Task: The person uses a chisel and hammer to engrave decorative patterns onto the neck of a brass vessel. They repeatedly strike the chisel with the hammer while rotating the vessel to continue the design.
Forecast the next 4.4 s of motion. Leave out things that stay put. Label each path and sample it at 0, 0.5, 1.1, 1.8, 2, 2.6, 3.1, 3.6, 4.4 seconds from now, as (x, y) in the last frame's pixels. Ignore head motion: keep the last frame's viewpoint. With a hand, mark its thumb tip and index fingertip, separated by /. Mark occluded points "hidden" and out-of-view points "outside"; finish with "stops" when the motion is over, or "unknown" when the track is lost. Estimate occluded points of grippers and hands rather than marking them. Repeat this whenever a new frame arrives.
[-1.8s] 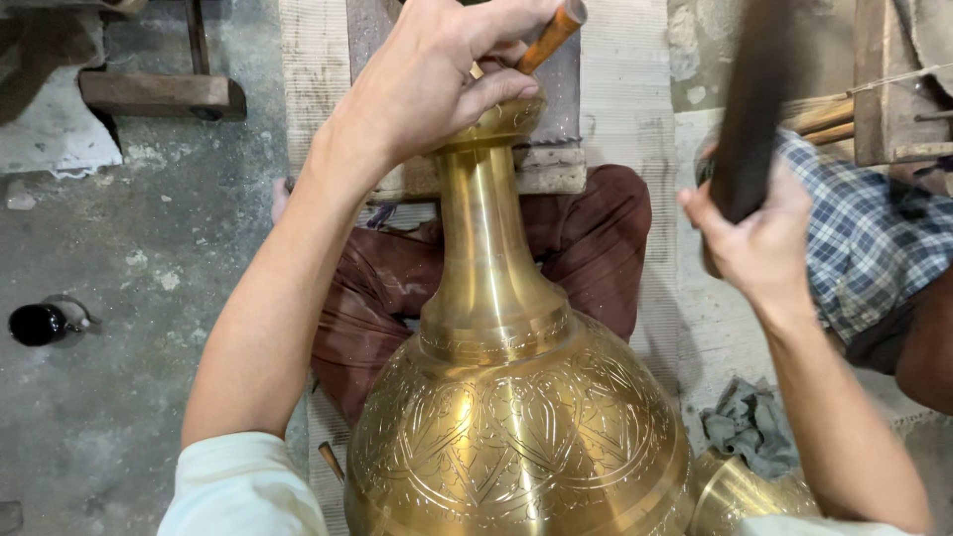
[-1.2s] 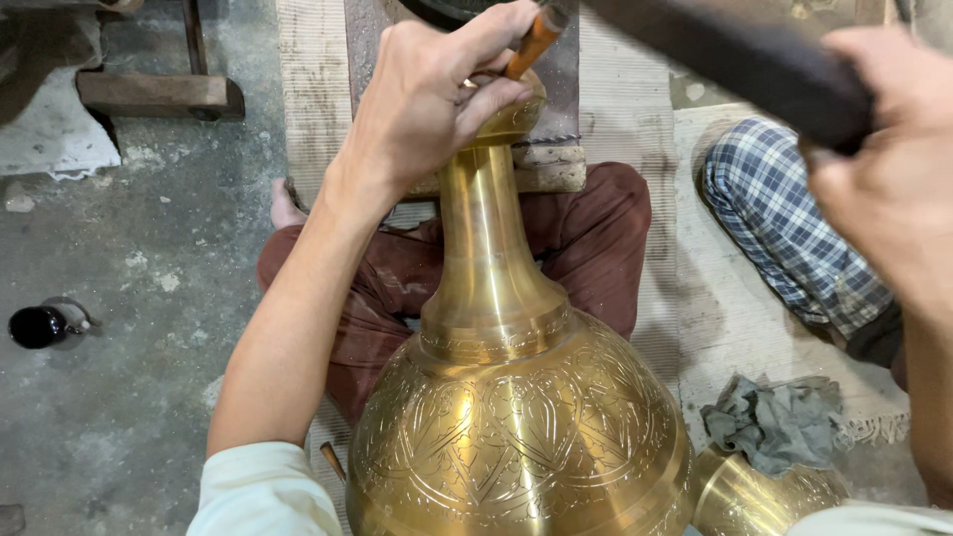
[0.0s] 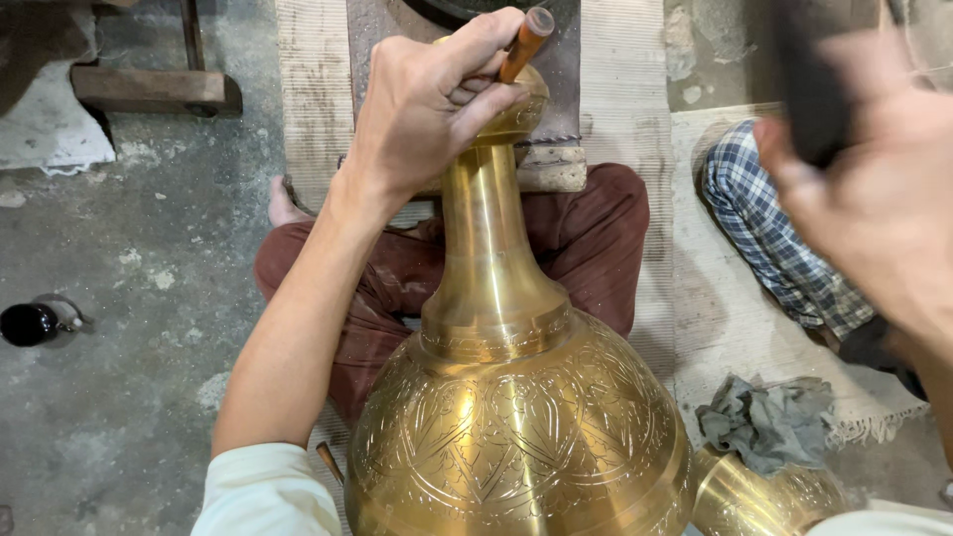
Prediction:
orange-handled chisel: (520, 52) (512, 58) (504, 71) (502, 85) (501, 95) (507, 48) (536, 86) (523, 71) (519, 82)
dark wooden mallet stick: (810, 74) (790, 69) (754, 83) (770, 91) (767, 86) (639, 147) (677, 139) (812, 127) (810, 125)
left hand: (516, 88)/(522, 9) (514, 93)/(516, 22) (509, 97)/(517, 33) (499, 109)/(506, 68) (495, 116)/(505, 78) (498, 87)/(503, 13) (513, 110)/(558, 58) (509, 98)/(533, 43) (509, 102)/(525, 50)
right hand: (770, 122)/(789, 71) (777, 126)/(798, 73) (772, 139)/(796, 80) (768, 155)/(790, 97) (770, 137)/(799, 106) (675, 193)/(680, 156) (696, 185)/(729, 171) (708, 178)/(741, 158) (718, 167)/(745, 150)

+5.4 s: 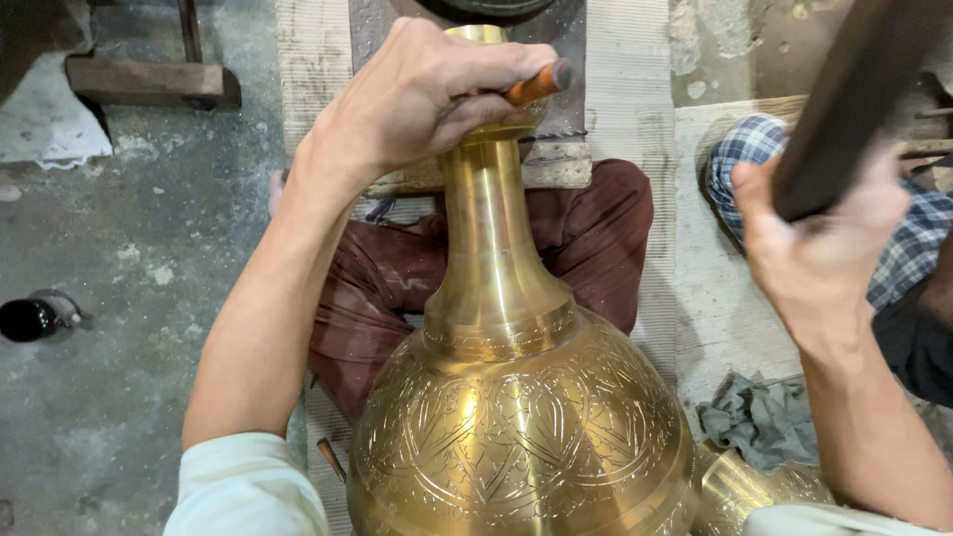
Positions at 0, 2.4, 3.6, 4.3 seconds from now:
orange-handled chisel: (529, 89) hidden (333, 413) (463, 99)
dark wooden mallet stick: (844, 112) (594, 232) (646, 268) (653, 201)
large engraved brass vessel: (506, 347) (496, 357) (511, 347) (523, 358)
left hand: (505, 107)/(548, 61) outside (367, 420)/(367, 424) (496, 103)/(490, 86)
right hand: (757, 175)/(794, 154) (553, 250)/(562, 237) (608, 316)/(615, 311) (617, 250)/(630, 249)

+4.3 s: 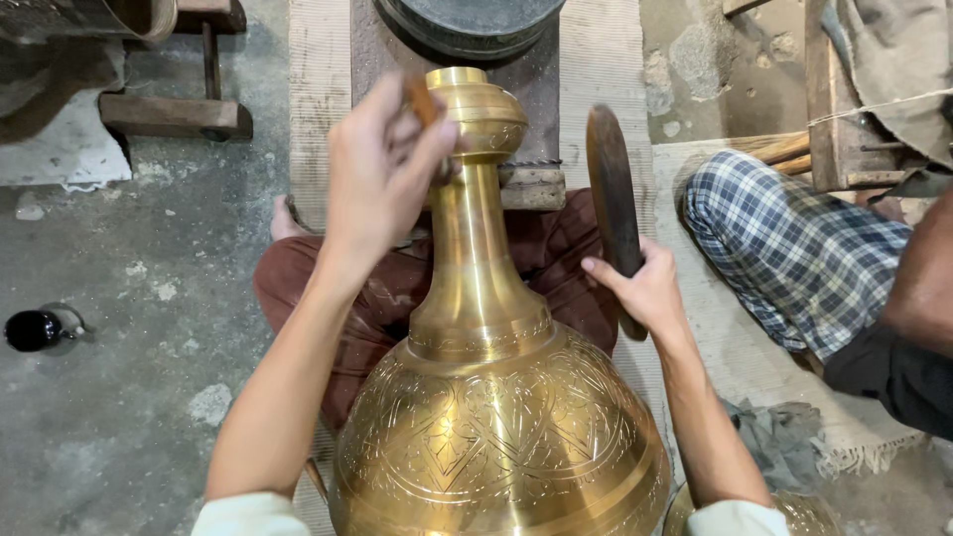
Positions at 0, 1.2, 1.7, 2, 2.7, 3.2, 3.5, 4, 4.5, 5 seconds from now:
orange-handled chisel: (424, 109) (430, 99) (428, 115) (427, 117) (452, 91) (488, 85) (500, 84) (535, 104) (550, 138) (543, 142)
dark wooden mallet stick: (616, 216) (593, 128) (524, 64) (540, 61) (596, 51) (646, 73) (673, 88) (615, 172) (647, 197) (653, 202)
left hand: (452, 112)/(448, 98) (459, 101)/(426, 74) (448, 112)/(434, 104) (459, 102)/(443, 88) (477, 100)/(462, 92) (503, 107)/(496, 58) (509, 118)/(511, 60) (511, 129)/(551, 86) (515, 150)/(566, 126) (511, 141)/(557, 128)
right hand: (585, 261)/(598, 261) (618, 183)/(633, 149) (675, 67)/(673, 62) (691, 68)/(701, 59) (742, 81)/(741, 65) (754, 98)/(739, 67) (760, 128)/(746, 99) (618, 231)/(628, 200) (623, 223)/(646, 210) (628, 219)/(648, 208)

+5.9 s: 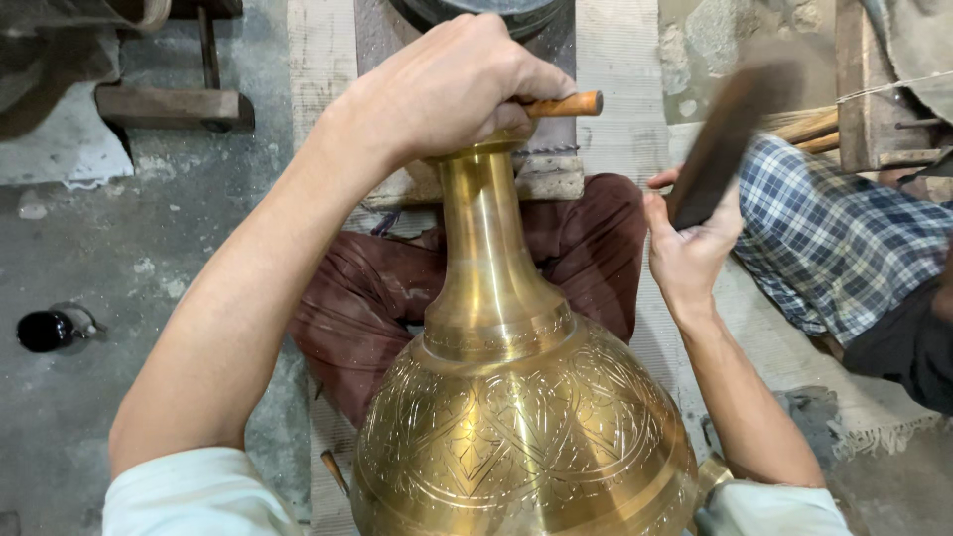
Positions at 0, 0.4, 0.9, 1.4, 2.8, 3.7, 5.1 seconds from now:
orange-handled chisel: (557, 106) (537, 92) (493, 55) (500, 76) (489, 89) (489, 128) (454, 93)
dark wooden mallet stick: (718, 149) (712, 123) (786, 72) (722, 87) (658, 97) (642, 153) (622, 159)
left hand: (520, 116)/(571, 85) (512, 114)/(551, 75) (493, 93)/(496, 25) (492, 105)/(504, 53) (484, 117)/(486, 71) (490, 137)/(497, 116) (460, 113)/(467, 53)
right hand: (653, 194)/(673, 167) (666, 175)/(689, 150) (719, 130)/(734, 106) (726, 115)/(724, 91) (753, 129)/(738, 93) (704, 183)/(707, 152) (665, 179)/(652, 142)

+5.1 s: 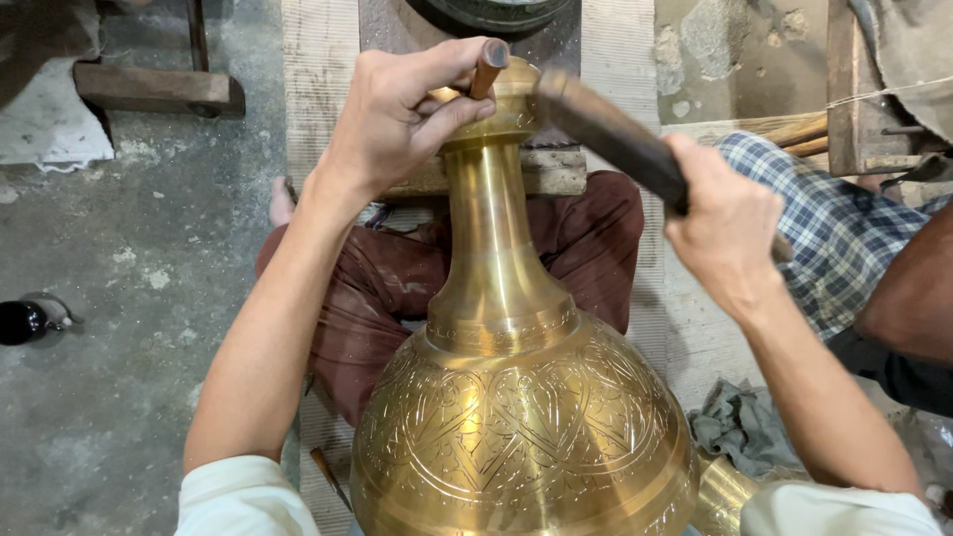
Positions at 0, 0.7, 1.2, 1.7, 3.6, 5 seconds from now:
orange-handled chisel: (482, 79) (490, 87) (461, 76) (421, 103) hidden (502, 17)
dark wooden mallet stick: (637, 153) (748, 67) (715, 27) (678, 5) hidden outside
left hand: (486, 99)/(500, 38) (488, 105)/(500, 62) (477, 91)/(472, 39) (453, 103)/(440, 92) (419, 97)/(411, 79) (522, 51)/outside
right hand: (678, 174)/(669, 136) (752, 84)/(727, 65) (731, 68)/(725, 38) (709, 36)/(718, 6) unknown

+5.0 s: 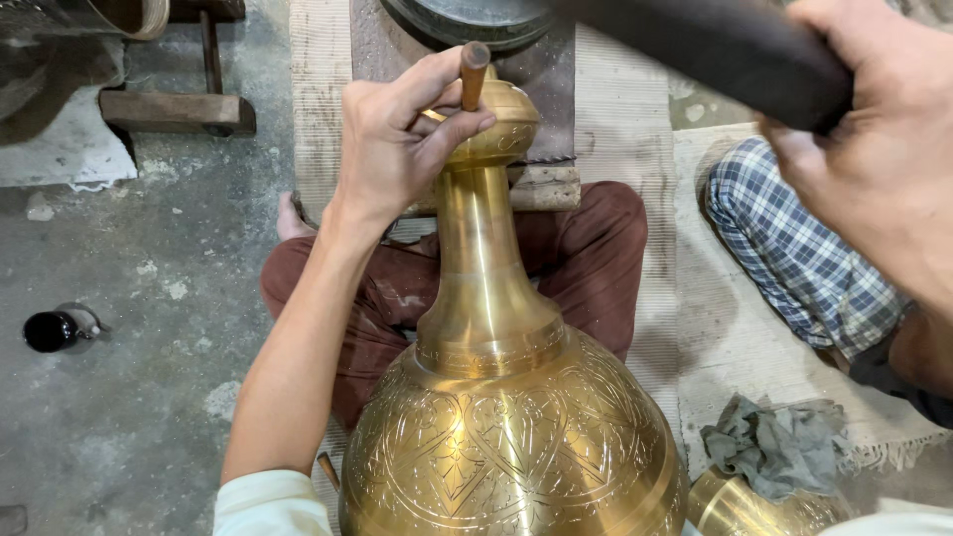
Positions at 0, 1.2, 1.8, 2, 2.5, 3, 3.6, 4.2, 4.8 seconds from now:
orange-handled chisel: (471, 86) (459, 100) (455, 116) (447, 120) (461, 123) (467, 97) (487, 102) stops
dark wooden mallet stick: (722, 52) (633, 73) (631, 82) (705, 58) (632, 109) (615, 158) (666, 144) (650, 147) (659, 143)
left hand: (492, 113)/(478, 52) (479, 118)/(465, 68) (473, 126)/(463, 119) (470, 134)/(471, 122) (466, 132)/(468, 118) (475, 124)/(483, 59) (479, 127)/(500, 85) (480, 129)/(499, 98) (473, 135)/(494, 97)
right hand: (778, 108)/(771, 52) (773, 115)/(753, 53) (760, 116)/(751, 53) (745, 112)/(757, 39) (773, 158)/(771, 115) (679, 200)/(681, 170) (719, 193)/(737, 171) (726, 198)/(730, 178) (729, 200)/(738, 179)

